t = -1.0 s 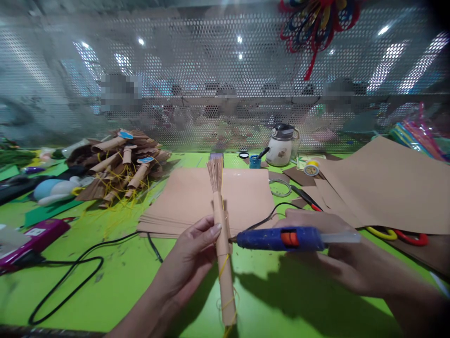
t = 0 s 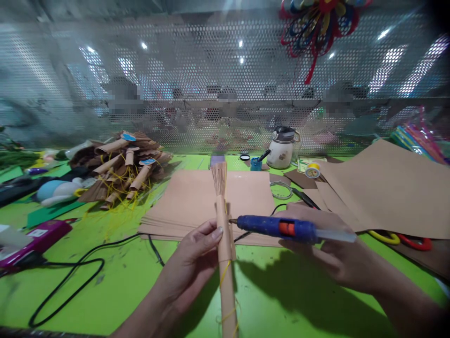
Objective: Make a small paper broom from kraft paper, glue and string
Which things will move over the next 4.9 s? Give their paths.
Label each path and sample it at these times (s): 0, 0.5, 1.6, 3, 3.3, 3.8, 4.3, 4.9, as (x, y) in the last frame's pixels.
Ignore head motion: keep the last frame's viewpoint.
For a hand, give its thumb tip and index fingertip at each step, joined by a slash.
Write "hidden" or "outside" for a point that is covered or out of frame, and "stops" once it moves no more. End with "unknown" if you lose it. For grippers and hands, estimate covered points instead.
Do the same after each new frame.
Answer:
kraft paper broom: (224, 246) (221, 246) (217, 229) (206, 230) (204, 242) (211, 261) (217, 271) (219, 276)
blue hot glue gun: (280, 228) (292, 257) (283, 185) (255, 189) stops
yellow string: (226, 280) (222, 276) (230, 274) hidden hidden hidden hidden outside
left hand: (230, 234)/(226, 223) (224, 231)/(222, 222) (224, 228)/(218, 216) (220, 244)/(216, 223) (221, 259)/(217, 244) (236, 283)/(232, 267) (236, 297)/(222, 272) (225, 300)/(241, 290)
right hand: (291, 243)/(278, 239) (318, 264)/(282, 245) (280, 190)/(277, 180) (246, 286)/(237, 282) (248, 296)/(242, 292) (249, 316)/(236, 290) (249, 327)/(243, 323) (254, 292)/(257, 298)

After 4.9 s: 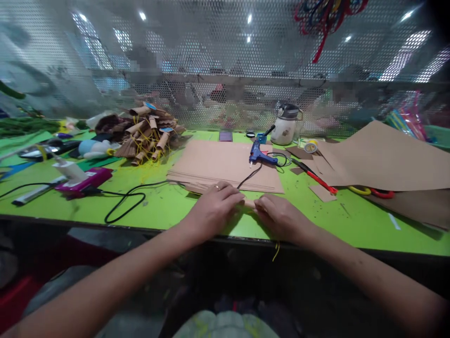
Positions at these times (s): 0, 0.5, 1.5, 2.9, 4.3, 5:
kraft paper broom: (232, 199) (226, 204) (227, 213) (224, 214) stops
yellow string: (277, 250) (280, 249) (284, 252) (282, 249) (280, 236) (284, 251)
left hand: (238, 208)/(249, 204) (231, 211)/(242, 211) (239, 219)/(242, 216) (236, 218)/(243, 217) stops
right hand: (257, 209)/(258, 215) (254, 210)/(256, 215) (255, 218)/(253, 217) (260, 225)/(264, 227) (260, 222)/(269, 226) (248, 214)/(249, 214)

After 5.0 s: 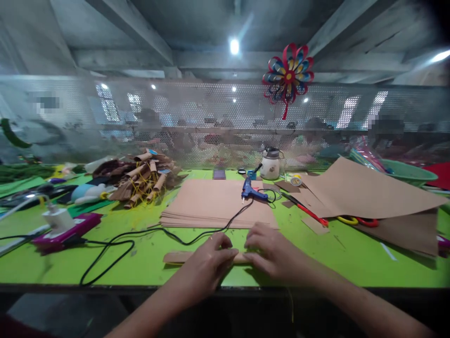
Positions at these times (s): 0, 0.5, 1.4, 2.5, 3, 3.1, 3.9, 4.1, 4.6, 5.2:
yellow string: (290, 300) (277, 283) (260, 259) (290, 305) (291, 307) (290, 306) (292, 305) (292, 307) (294, 304) (297, 304)
left hand: (234, 262)/(241, 263) (234, 261)/(236, 268) (234, 261)/(239, 266) (235, 258)/(238, 262) (235, 258)/(239, 262) (234, 258)/(239, 261) (235, 259)/(236, 264) (234, 259)/(236, 264) (236, 260)/(239, 260) (234, 257)/(240, 253)
right hand: (247, 256)/(249, 256) (243, 258)/(246, 267) (246, 263)/(246, 265) (245, 256)/(251, 259) stops

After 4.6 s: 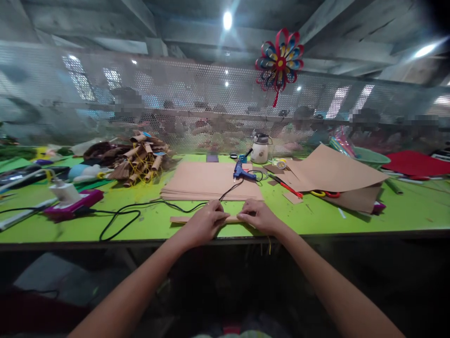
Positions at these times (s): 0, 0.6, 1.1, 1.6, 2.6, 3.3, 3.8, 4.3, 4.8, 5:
kraft paper broom: (219, 220) (219, 220) (220, 218) (222, 201) (233, 181) (226, 181) (222, 180) (220, 185) (239, 174) (239, 170)
yellow string: (269, 245) (271, 245) hidden hidden (255, 238) (249, 252) (257, 247) (251, 266) (239, 248) (238, 250)
left hand: (227, 220)/(230, 222) (226, 218)/(231, 217) (225, 217)/(230, 210) (220, 202)/(227, 195) (244, 193)/(245, 193) (232, 181)/(235, 184) (222, 175)/(227, 179) (227, 179)/(227, 185) (251, 189)/(244, 192) (252, 190)/(246, 193)
right hand: (239, 216)/(240, 220) (238, 218)/(238, 219) (237, 219)/(240, 222) (243, 209)/(242, 212) (246, 199)/(238, 202) (239, 211)/(235, 215) (261, 263)/(256, 278) (279, 292)/(277, 301) (240, 238)/(237, 240) (245, 239)/(242, 243)

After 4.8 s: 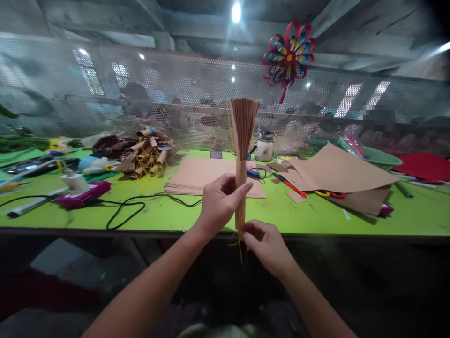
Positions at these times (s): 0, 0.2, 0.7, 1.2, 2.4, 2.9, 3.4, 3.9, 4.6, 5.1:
kraft paper broom: (241, 171) (241, 166) (219, 168) (226, 174) (233, 191) (236, 197) (231, 198) (239, 201) (242, 217) (215, 211)
yellow string: (239, 244) (238, 245) (247, 247) (228, 245) hidden hidden (235, 263) (234, 272) (232, 295) (224, 293)
left hand: (253, 186)/(246, 189) (254, 187)/(248, 190) (229, 172)/(228, 175) (234, 172)/(235, 177) (246, 195)/(243, 192) (250, 205)/(247, 197) (238, 204)/(241, 203) (246, 212)/(248, 213) (249, 223)/(253, 218) (224, 214)/(220, 215)
right hand: (241, 234)/(237, 236) (245, 235)/(242, 239) (262, 271)/(262, 284) (246, 221)/(241, 216) (230, 242)/(221, 252) (229, 245)/(225, 261) (223, 289)/(220, 282) (257, 213)/(250, 210) (251, 208)/(242, 213) (228, 274)/(236, 271)

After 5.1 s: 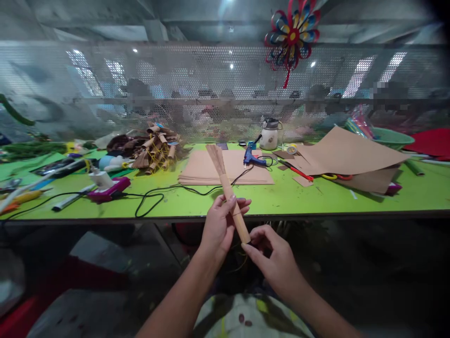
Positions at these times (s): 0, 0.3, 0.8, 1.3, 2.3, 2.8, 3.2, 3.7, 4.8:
kraft paper broom: (229, 195) (227, 194) (234, 195) (243, 208) (237, 204) (239, 197) (237, 192) (226, 194) (233, 193)
yellow string: (243, 260) (249, 264) (257, 239) (252, 253) (260, 268) (252, 244) (249, 220) (250, 230) (260, 251)
left hand: (238, 198)/(234, 199) (236, 196)/(230, 197) (244, 200)/(242, 196) (245, 204)/(252, 201) (243, 204)/(244, 202) (247, 193)/(246, 195) (249, 188)/(244, 192) (244, 182)/(242, 191) (243, 193)/(245, 196)
right hand: (245, 246)/(251, 244) (245, 247)/(248, 256) (267, 243)/(264, 250) (267, 250)/(267, 263) (267, 249)/(266, 264) (272, 247)/(266, 242) (245, 227)/(245, 218) (255, 246)/(251, 256) (264, 242)/(251, 239)

